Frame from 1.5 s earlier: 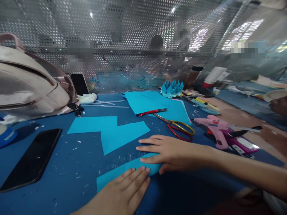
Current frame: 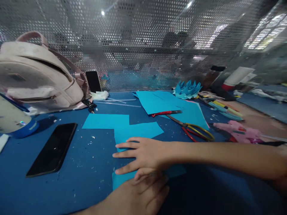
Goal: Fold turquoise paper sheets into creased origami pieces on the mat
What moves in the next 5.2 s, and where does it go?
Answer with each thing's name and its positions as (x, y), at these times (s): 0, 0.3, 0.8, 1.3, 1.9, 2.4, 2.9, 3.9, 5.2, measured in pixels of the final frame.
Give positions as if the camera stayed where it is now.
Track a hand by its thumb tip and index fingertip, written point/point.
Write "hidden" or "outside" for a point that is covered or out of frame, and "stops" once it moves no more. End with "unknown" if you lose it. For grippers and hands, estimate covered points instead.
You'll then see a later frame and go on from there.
creased turquoise paper strip: (128, 178) (123, 179) (141, 172) (149, 172) (147, 171) (125, 179) (124, 178) (151, 173) (150, 158)
left hand: (158, 203)/(168, 186) (157, 204)/(169, 187) outside/(170, 191) outside/(173, 193) outside/(169, 186) outside/(170, 194) (162, 212)/(170, 192) outside/(176, 196) (132, 150)/(135, 146)
right hand: (134, 176)/(118, 173) (128, 183)/(112, 174) (168, 179)/(154, 164) (189, 169)/(175, 158) (185, 188)/(167, 165) (144, 184)/(129, 173) (138, 183)/(126, 169) (160, 150)/(160, 151) (167, 146)/(160, 144)

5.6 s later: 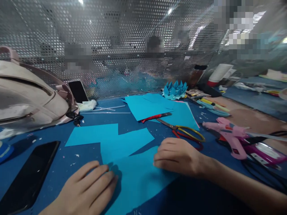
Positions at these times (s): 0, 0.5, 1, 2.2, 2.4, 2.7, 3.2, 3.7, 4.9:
creased turquoise paper strip: (137, 178) (136, 171) (132, 169) (132, 167) (132, 167) (132, 166) (133, 166) (133, 166) (135, 170)
left hand: (106, 192)/(119, 183) (114, 191)/(124, 183) unknown
right hand: (160, 162)/(155, 165) (158, 170)/(160, 170) (151, 160)/(154, 160) (149, 154)/(156, 158) (149, 154)/(156, 158) (149, 154)/(155, 157) (149, 154)/(155, 157) (149, 154)/(155, 158) (150, 153)/(151, 153)

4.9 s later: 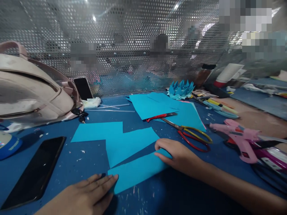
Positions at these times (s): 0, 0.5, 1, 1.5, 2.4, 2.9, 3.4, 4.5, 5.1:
creased turquoise paper strip: (141, 169) (140, 169) (141, 171) (140, 173) (147, 173) (139, 185) (127, 186) (135, 175) (129, 158)
left hand: outside/(120, 201) outside/(115, 203) outside/(115, 206) outside/(116, 208) (130, 184)/(134, 169) (131, 187)/(134, 167) (126, 171)/(120, 184) (129, 156)/(115, 175) (123, 153)/(108, 167)
right hand: (156, 153)/(157, 153) outside/(130, 189) (167, 208)/(150, 179) (190, 186)/(176, 166) (162, 174)/(159, 156) (159, 169)/(164, 166) (146, 145)/(146, 129) (132, 151)/(143, 150) (130, 139)/(137, 141)

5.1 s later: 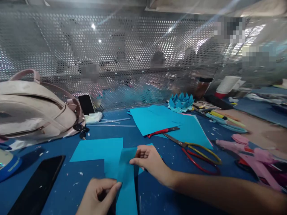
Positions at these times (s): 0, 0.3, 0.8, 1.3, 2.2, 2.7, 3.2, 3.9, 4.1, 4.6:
creased turquoise paper strip: (127, 184) (126, 183) (126, 186) (126, 183) (125, 199) (103, 197) (73, 167) outside outside outside
left hand: (120, 178)/(104, 196) (121, 178)/(104, 197) (121, 178)/(107, 200) (122, 178)/(107, 199) (122, 185)/(114, 199) (83, 153)/(65, 184) (59, 138)/(55, 147) outside/(101, 202) outside/(115, 198) (125, 209)/(118, 198)
right hand: (128, 161)/(135, 163) (129, 153)/(134, 158) (132, 151)/(137, 151) (132, 147)/(135, 151) (123, 179)/(133, 183) (120, 205)/(124, 205) (123, 177)/(127, 180) outside/(126, 207) outside/(126, 198) outside/(134, 201)

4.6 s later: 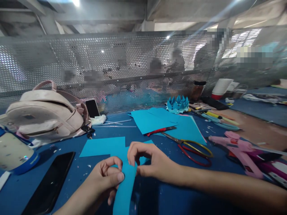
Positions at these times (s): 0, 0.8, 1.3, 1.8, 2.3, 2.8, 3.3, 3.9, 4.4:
creased turquoise paper strip: (125, 188) (140, 191) (134, 196) (131, 194) (128, 194) (128, 193) (128, 193) (129, 194) (126, 193)
left hand: (127, 172)/(122, 172) (131, 174)/(127, 162) (126, 173)/(126, 172) (124, 168)/(123, 171) (124, 167)/(124, 168) (125, 167)/(125, 169) (125, 167)/(126, 170) (126, 169)/(126, 171) (124, 165)/(122, 166)
right hand: (128, 175)/(133, 168) (131, 166)/(131, 163) (130, 179)/(128, 175) (126, 169)/(126, 169) (124, 169)/(129, 168) (124, 168)/(129, 169) (124, 169)/(129, 169) (125, 169)/(129, 169) (125, 165)/(128, 165)

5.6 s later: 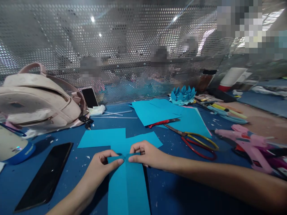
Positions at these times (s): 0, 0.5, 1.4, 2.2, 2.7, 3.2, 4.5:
creased turquoise paper strip: (128, 186) (129, 184) (130, 182) (133, 182) (136, 182) (135, 181) (135, 177)
left hand: (124, 158)/(118, 162) (125, 160)/(121, 164) (124, 158)/(123, 159) (123, 156)/(122, 158) (123, 157)/(123, 156) (123, 157)/(121, 161) (125, 161)/(123, 158)
right hand: (125, 164)/(133, 160) (127, 160)/(134, 157) (127, 158)/(129, 154) (127, 157)/(131, 156) (128, 151)/(128, 150) (127, 157)/(130, 153) (127, 155)/(129, 151)

